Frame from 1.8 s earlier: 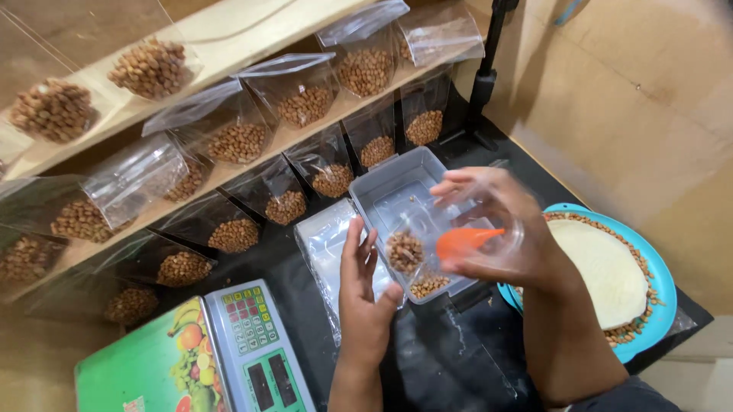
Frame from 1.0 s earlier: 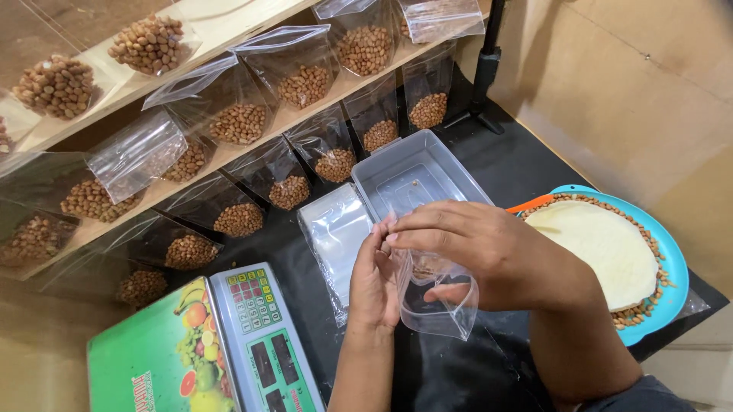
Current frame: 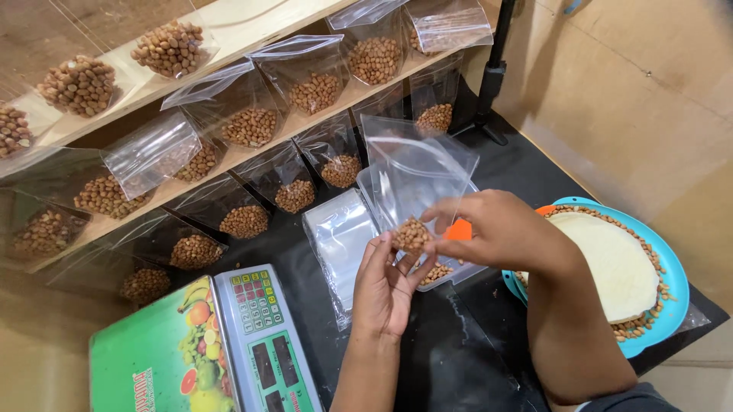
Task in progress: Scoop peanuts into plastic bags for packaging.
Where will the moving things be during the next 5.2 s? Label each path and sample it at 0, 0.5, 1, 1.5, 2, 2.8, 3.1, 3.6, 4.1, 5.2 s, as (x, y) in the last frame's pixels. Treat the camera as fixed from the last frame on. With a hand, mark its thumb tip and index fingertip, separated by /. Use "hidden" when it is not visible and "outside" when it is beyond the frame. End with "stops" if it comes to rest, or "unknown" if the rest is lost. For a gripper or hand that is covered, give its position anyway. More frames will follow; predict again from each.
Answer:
clear zip bag with peanuts: (415, 189) (439, 223) (460, 240) (433, 224) (432, 198) (436, 201) (438, 201) (444, 201) (456, 212) (465, 197)
left hand: (384, 236)/(395, 238) (386, 238)/(397, 240) (394, 238)/(403, 242) (388, 237)/(394, 244) (361, 235)/(371, 234) (365, 236)/(374, 234) (368, 236)/(376, 235) (376, 237)/(388, 235) (375, 232)/(397, 236) (391, 234)/(401, 234)
right hand: (435, 250)/(427, 219) (464, 178)/(445, 210) (440, 201)/(419, 214) (421, 217)/(409, 211) (523, 153)/(490, 160) (486, 203)/(490, 186) (487, 202)/(496, 188) (487, 199)/(497, 186) (493, 207)/(499, 194) (509, 199)/(510, 176)

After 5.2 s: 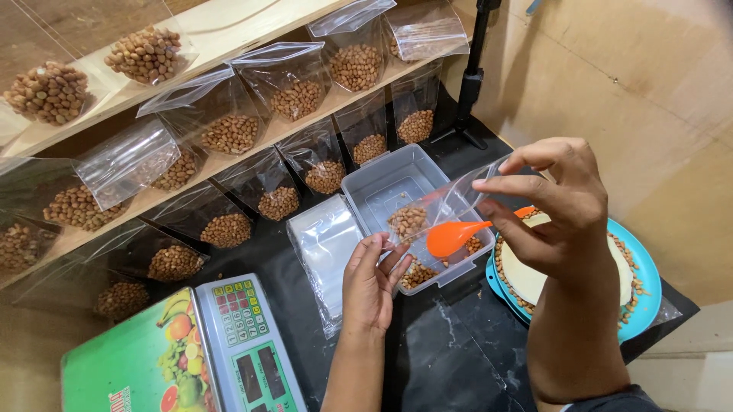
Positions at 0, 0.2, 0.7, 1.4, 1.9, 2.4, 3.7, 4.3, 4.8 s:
left hand: (374, 239)/(384, 239) (374, 237)/(386, 232) (377, 237)/(387, 230) (377, 236)/(380, 221) (386, 240)/(391, 233) (389, 240)/(403, 245) (380, 240)/(385, 240) (385, 240)/(392, 234) (381, 239)/(386, 243)
right hand: (486, 201)/(485, 179) (477, 211)/(482, 183) (471, 204)/(486, 188) (473, 198)/(485, 186) (473, 190)/(485, 181) (477, 182)/(495, 177) (464, 200)/(477, 188) stops

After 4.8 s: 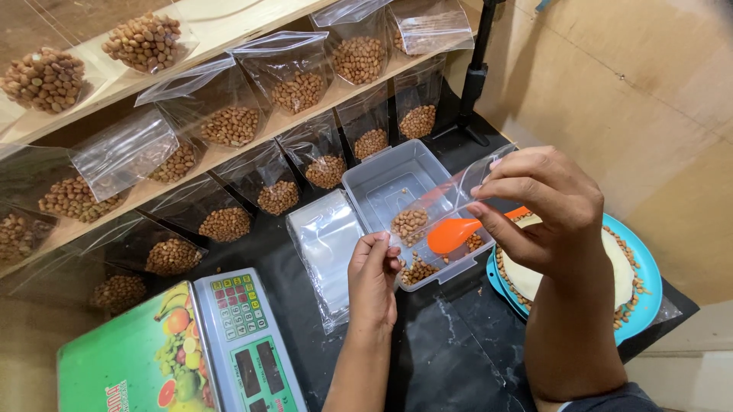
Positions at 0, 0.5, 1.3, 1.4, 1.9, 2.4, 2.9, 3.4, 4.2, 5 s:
clear zip bag with peanuts: (444, 199) (442, 201) (453, 197) (450, 206) (408, 199) (404, 214) (403, 238) (424, 250) (432, 254) (415, 257)
left hand: (381, 236)/(386, 240) (374, 234)/(380, 241) (387, 234)/(403, 231) (393, 237)/(414, 235) (390, 238)/(396, 225) (372, 233)/(380, 224) (375, 233)/(383, 226) (382, 234)/(390, 227) (380, 237)/(390, 238) (370, 236)/(379, 236)
right hand: (470, 199)/(484, 189) (475, 194)/(486, 185) (471, 201)/(480, 188) (462, 211)/(466, 197) (454, 198)/(444, 171) (445, 209)/(435, 187) (401, 208)/(396, 203) (405, 209)/(402, 218) (403, 214)/(401, 225) (397, 212)/(399, 224)

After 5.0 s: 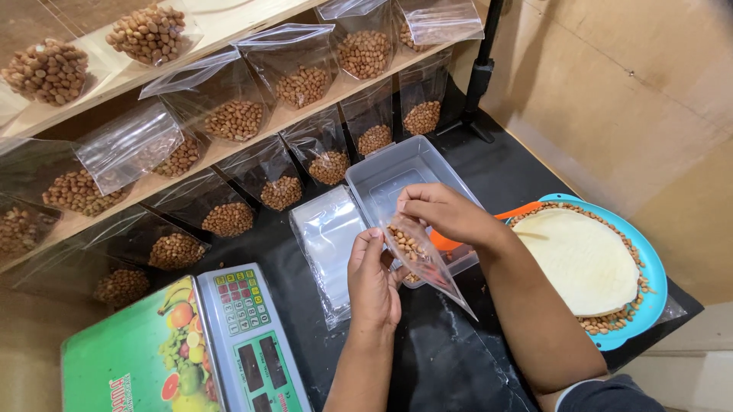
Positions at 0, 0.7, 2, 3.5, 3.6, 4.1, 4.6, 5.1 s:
clear zip bag with peanuts: (420, 254) (404, 240) (393, 240) (399, 246) (397, 245) (378, 245) (357, 242) (364, 242)
orange plastic spoon: (464, 232) (464, 232) (464, 232) (467, 220) (467, 217) (467, 197) (455, 211) (436, 238)
left hand: (375, 232)/(384, 232) (367, 233)/(379, 231) (457, 261)/(361, 202) (450, 268)/(371, 199) (439, 264)/(371, 199) (422, 261)/(353, 197) (401, 254)/(327, 197) (403, 259)/(328, 196)
right hand: (402, 208)/(403, 220) (407, 219)/(408, 232) (406, 228)/(401, 211) (506, 217)/(496, 211) (508, 219)/(498, 212) (486, 208)/(500, 203) (474, 212)/(476, 208) (462, 232)/(454, 225)

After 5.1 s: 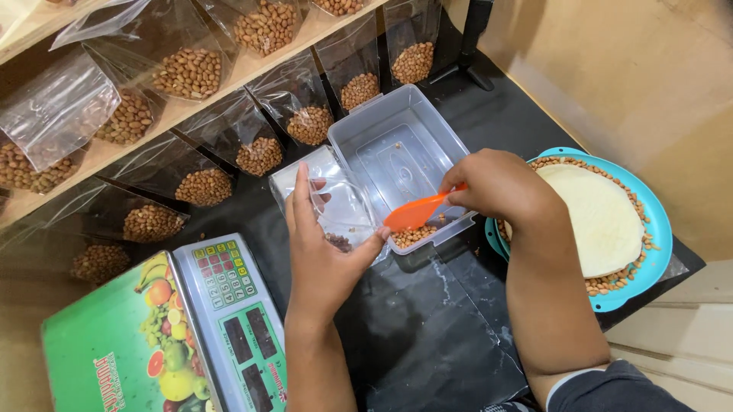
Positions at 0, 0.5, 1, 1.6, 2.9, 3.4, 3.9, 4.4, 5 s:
clear zip bag with peanuts: (344, 215) (348, 217) (346, 217) (348, 219) (351, 221) (366, 216) (370, 219) stops
orange plastic spoon: (426, 207) (446, 200) (425, 215) (423, 215) (440, 144) (431, 149) (411, 167) (404, 167) (404, 163)
left hand: (388, 232)/(301, 164) (393, 238)/(306, 164) (400, 238)/(300, 168) (401, 241)/(304, 167) (401, 254)/(313, 172) (416, 256)/(337, 173) stops
right hand: (456, 199)/(448, 191) (479, 195)/(473, 186) (453, 206)/(449, 198) (447, 198)/(444, 198) (495, 132)/(497, 132) (487, 137)/(496, 136) (461, 154)/(469, 147) (462, 155)/(470, 152) (463, 160)/(470, 156)

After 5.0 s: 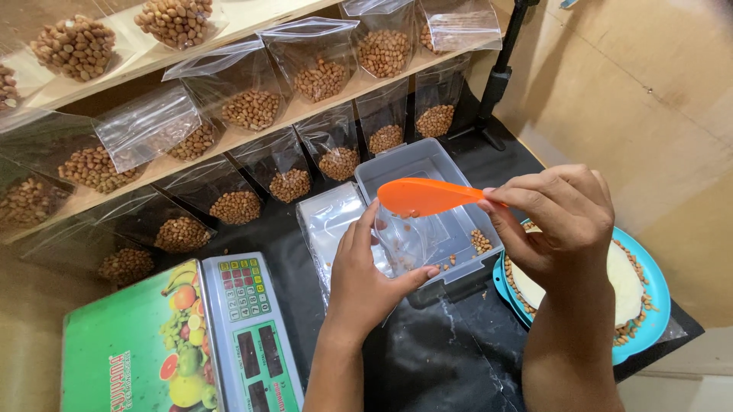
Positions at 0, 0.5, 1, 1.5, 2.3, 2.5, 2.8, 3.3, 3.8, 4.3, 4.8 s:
clear zip bag with peanuts: (401, 240) (401, 241) (406, 243) (407, 241) (411, 245) (409, 240) (375, 238) (327, 237) (319, 233) (251, 257) (256, 252)
orange plastic spoon: (438, 196) (442, 192) (443, 194) (441, 199) (446, 196) (458, 187) (490, 169) (436, 227) (423, 237) (418, 246) (422, 240)
left hand: (438, 276)/(376, 200) (439, 277)/(378, 199) (444, 280)/(379, 200) (447, 271)/(380, 195) (454, 276)/(384, 195) (450, 271)/(379, 195) (426, 260)/(343, 191) (366, 236)/(286, 204) (359, 234)/(278, 206) (299, 238)/(200, 244) (304, 233)/(212, 234)
right hand: (488, 198)/(494, 195) (489, 194)/(501, 195) (495, 191)/(512, 196) (488, 199)/(498, 196) (488, 196)/(498, 194) (504, 184)/(515, 181) (530, 172)/(538, 164) (470, 225)/(457, 215) (455, 231)/(442, 225) (401, 253)/(390, 237) (411, 251)/(401, 243)

